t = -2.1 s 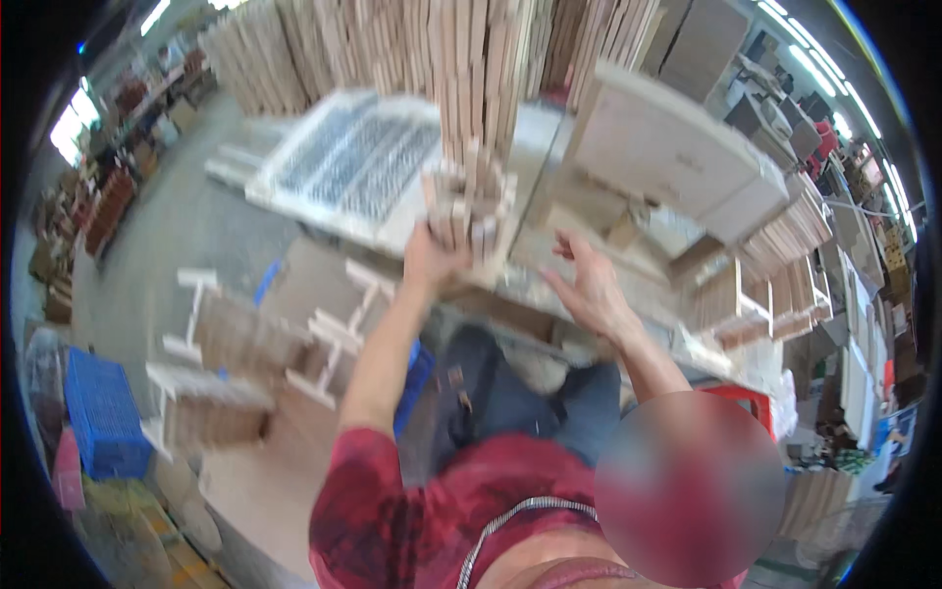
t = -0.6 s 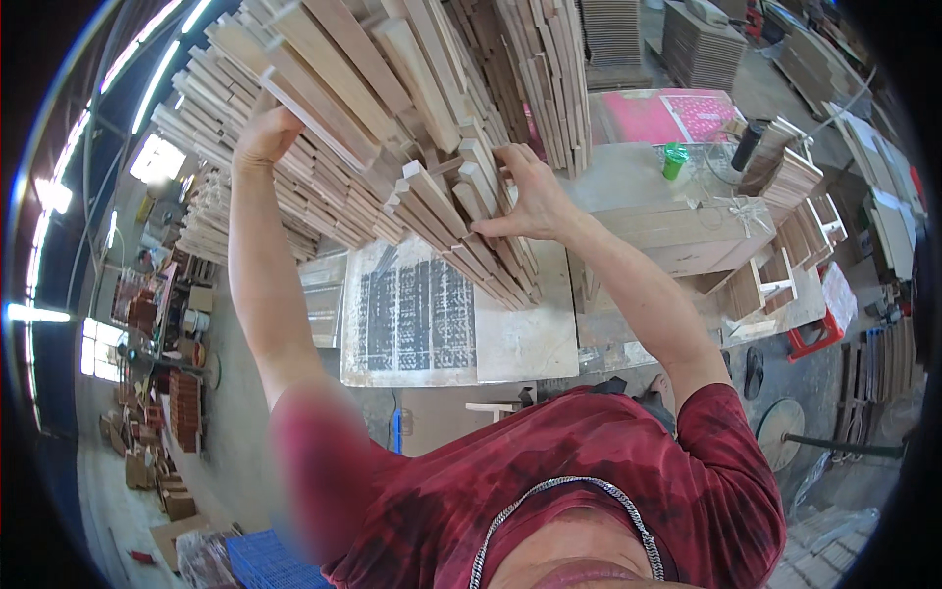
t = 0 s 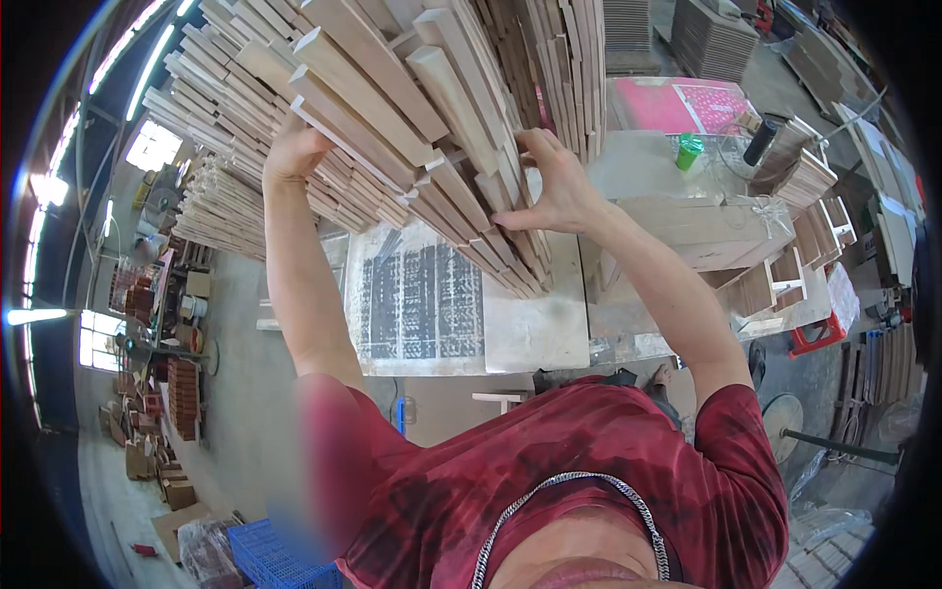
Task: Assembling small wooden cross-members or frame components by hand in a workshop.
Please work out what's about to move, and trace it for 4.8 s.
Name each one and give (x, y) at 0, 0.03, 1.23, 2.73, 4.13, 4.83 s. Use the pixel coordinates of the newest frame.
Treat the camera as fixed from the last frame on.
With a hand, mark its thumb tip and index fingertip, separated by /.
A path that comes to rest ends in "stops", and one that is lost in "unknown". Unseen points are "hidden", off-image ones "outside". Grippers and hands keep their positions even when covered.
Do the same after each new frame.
bundle of nested wooden cross stands: (386, 81) (382, 78) (394, 102) hidden hidden hidden
H-shaped wooden frame: hidden hidden hidden (476, 457) (677, 384) (678, 389)
H-shaped wooden frame: hidden hidden hidden (818, 314) (675, 382) (672, 390)
left hand: (335, 126)/(336, 74) (332, 126)/(332, 75) (330, 201)/(343, 146) (490, 454)/(476, 453) (670, 392)/(667, 395) (670, 394)/(668, 383)
right hand: (496, 211)/(512, 132) (496, 212)/(511, 134) (456, 174)/(498, 67) (807, 324)/(804, 315) (683, 392)/(679, 394) (677, 386)/(672, 393)

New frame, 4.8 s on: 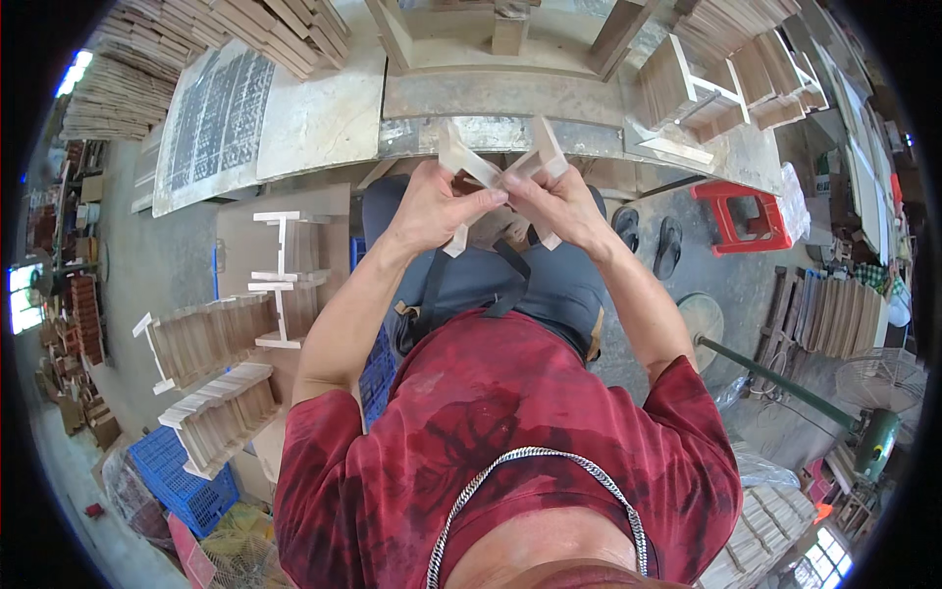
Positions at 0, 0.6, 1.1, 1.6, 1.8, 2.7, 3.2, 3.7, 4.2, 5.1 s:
H-shaped wooden frame: (506, 183) (488, 174) (463, 160) (345, 129) (306, 114) stops
H-shaped wooden frame: (493, 180) (486, 177) (460, 164) (354, 125) (315, 112) stops
H-shaped wooden frame: hidden hidden hidden hidden hidden (267, 237) (203, 250) (527, 216) (497, 196) (491, 191)
H-shaped wooden frame: hidden hidden hidden hidden hidden (732, 96) (723, 111) (525, 199) (495, 192) (485, 192)
left hand: (497, 198)/(497, 180) (480, 168)/(488, 175) (458, 171)/(460, 170) (341, 150)/(323, 132) (284, 191)/(257, 177) (272, 252)/(264, 257) (230, 272)/(231, 256) (508, 237)/(505, 216) (493, 206)/(492, 204) (487, 199)/(489, 183)
right hand: (509, 180)/(509, 204) (484, 183)/(495, 200) (471, 168)/(483, 185) (369, 83)/(372, 92) (334, 99)/(338, 92) (743, 104)/(740, 76) (720, 117)/(731, 111) (535, 227)/(535, 203) (509, 216)/(503, 195) (502, 176)/(497, 189)

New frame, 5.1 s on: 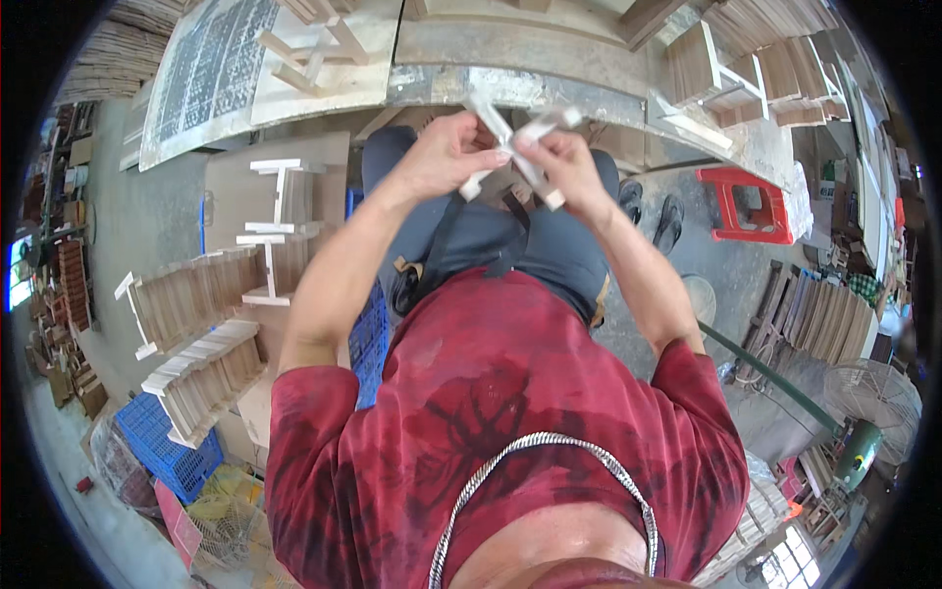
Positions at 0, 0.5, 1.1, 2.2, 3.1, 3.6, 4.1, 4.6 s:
H-shaped wooden frame: (515, 147) (497, 118) (456, 111) (286, 37) (312, 49) stops
H-shaped wooden frame: (509, 147) (489, 115) (448, 112) (285, 35) (310, 47) stops
H-shaped wooden frame: hidden hidden hidden hidden hidden hidden (271, 248) (212, 231)
H-shaped wooden frame: hidden hidden hidden hidden hidden (735, 84) (747, 86) (579, 123)
left hand: (503, 157)/(505, 141) (493, 140)/(493, 125) (460, 133)/(452, 110) (348, 75)/(295, 71) (262, 140)/(268, 115) (245, 200)/(244, 211) (299, 217)/(278, 215) (230, 245)/(227, 238)
right hand: (521, 134)/(512, 148) (514, 164)/(505, 113) (576, 91)/(575, 120) (348, 10)/(350, 2) (614, 101)/(602, 83) (751, 106)/(752, 79) (754, 103)/(757, 93) (582, 150)/(587, 138)

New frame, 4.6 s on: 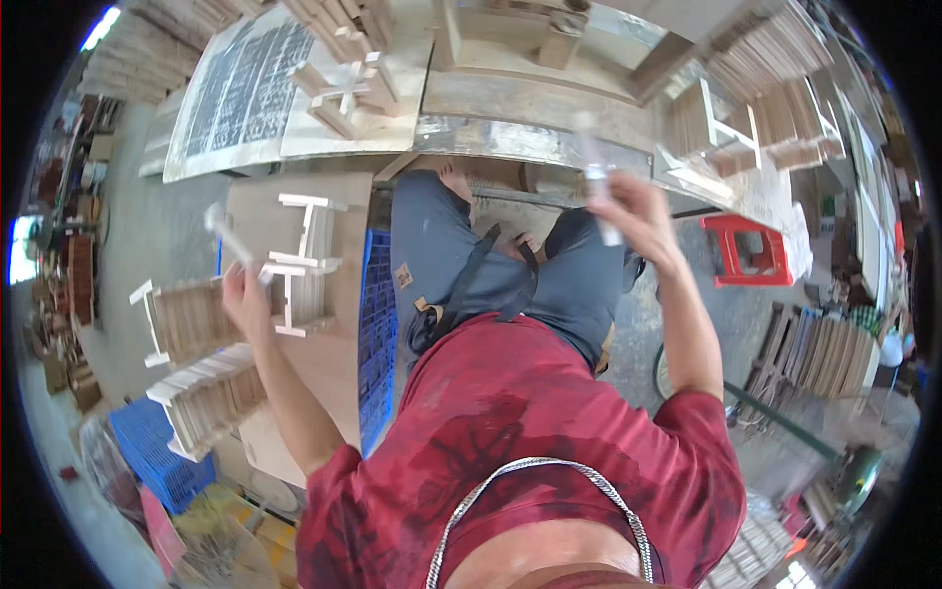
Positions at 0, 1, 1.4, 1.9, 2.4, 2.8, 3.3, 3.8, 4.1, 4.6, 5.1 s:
H-shaped wooden frame: (238, 247) (538, 198) (539, 216) (530, 209) (527, 177) (509, 167) (391, 139) (331, 57) (344, 82) (352, 79) (352, 79)
H-shaped wooden frame: (596, 180) (535, 195) (535, 213) (530, 209) (520, 174) (506, 171) (421, 137) (333, 57) (347, 82) stops
left hand: (255, 264)/(252, 256) (508, 213)/(512, 206) (524, 228)/(525, 205) (522, 217)/(523, 204) (519, 199)/(518, 181) (497, 194)/(497, 172) (399, 161)/(404, 137) (364, 121)/(337, 118) (365, 124)/(341, 117) (353, 123)/(331, 117) (299, 251)/(272, 251)
right hand: (598, 205)/(602, 193) (537, 228)/(531, 206) (544, 218)/(531, 220) (537, 194)/(532, 222) (544, 210)/(536, 170) (586, 181)/(589, 180) (467, 91)/(463, 91) (379, 30)/(376, 25) (388, 52)/(408, 68) (567, 123)/(569, 116) (743, 162)/(751, 143)

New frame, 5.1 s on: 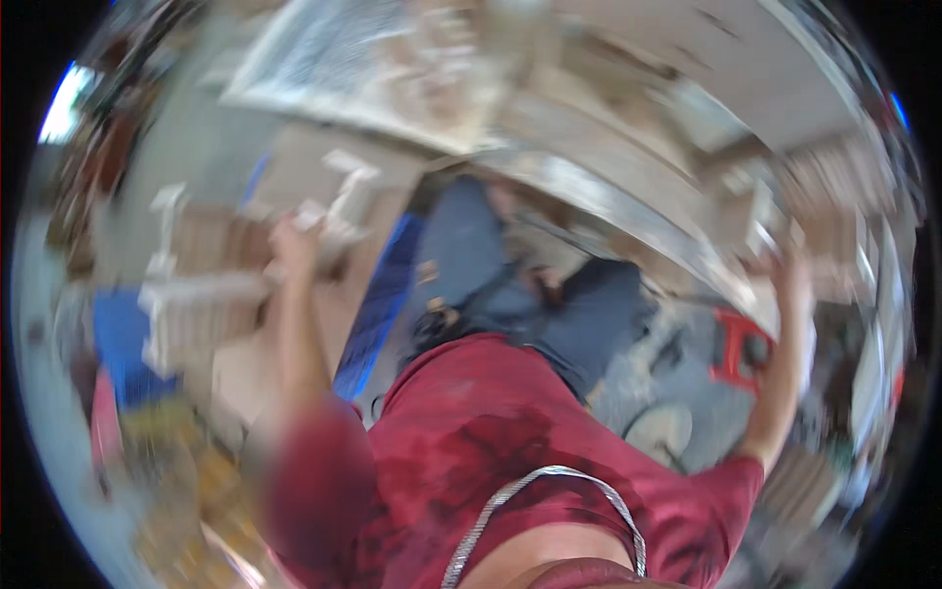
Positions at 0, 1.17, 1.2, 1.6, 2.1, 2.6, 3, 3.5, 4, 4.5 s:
H-shaped wooden frame: (299, 239) (400, 221) (443, 233) (567, 269) (548, 251) (560, 260) (534, 231) (458, 80) (388, 38) (400, 49)
H-shaped wooden frame: (777, 247) (575, 236) (566, 240) (554, 258) (540, 248) (552, 258) (526, 232) (449, 81) (386, 38) (397, 49)
left hand: (321, 224)/(295, 216) (373, 266)/(380, 249) (410, 279)/(416, 263) (537, 290)/(535, 276) (532, 263)/(532, 256) (544, 271)/(540, 252) (515, 242)/(521, 222) (403, 145)/(348, 112) (422, 118)/(396, 102) (421, 119)/(396, 98)
right hand: (764, 256)/(777, 240) (576, 257)/(574, 250) (571, 262)/(570, 255) (566, 293)/(569, 274) (552, 279)/(551, 265) (557, 253)/(550, 259) (552, 243)/(549, 237) (557, 88)/(545, 64) (454, 21)/(445, 16) (461, 29)/(454, 25)

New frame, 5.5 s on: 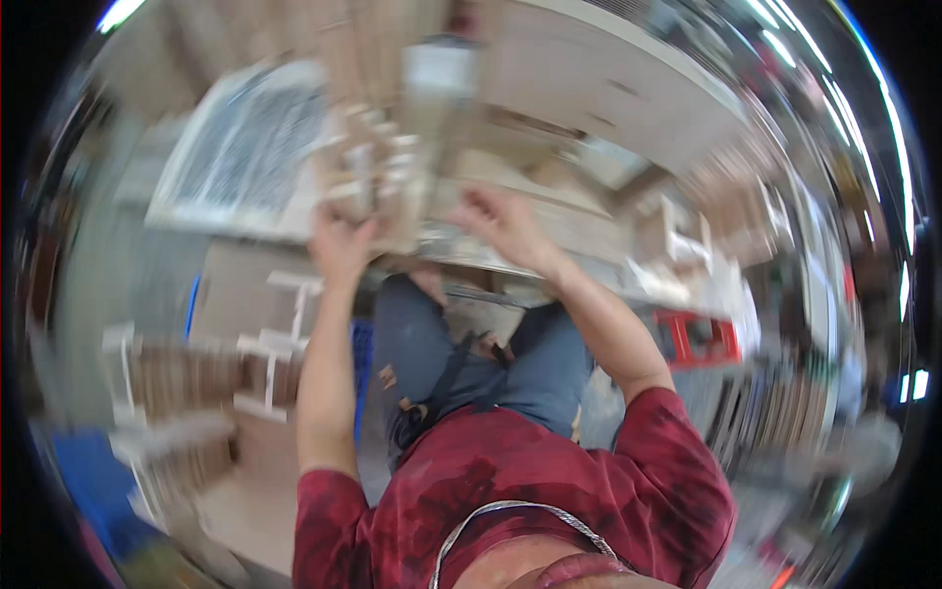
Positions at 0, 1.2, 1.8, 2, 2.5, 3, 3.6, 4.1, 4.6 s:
H-shaped wooden frame: hidden (251, 378) (499, 352) (515, 335) (506, 327) (518, 333) (490, 280) (351, 128) (347, 134)
H-shaped wooden frame: hidden (690, 277) (495, 322) (507, 323) (501, 323) (509, 332) (512, 288) (352, 121) (350, 133)
left hand: (374, 217)/(338, 206) (251, 396)/(250, 396) (483, 378)/(476, 359) (506, 357)/(497, 344) (502, 344)/(490, 332) (513, 347)/(511, 328) (460, 302)/(473, 273) (373, 215)/(317, 198) (370, 218)/(327, 201)
right hand: (463, 210)/(465, 195) (675, 275)/(680, 264) (511, 352)/(507, 338) (518, 352)/(515, 337) (513, 347)/(505, 336) (519, 335)/(511, 324) (542, 254)/(527, 229) (407, 87)/(398, 80) (390, 99)/(384, 95)

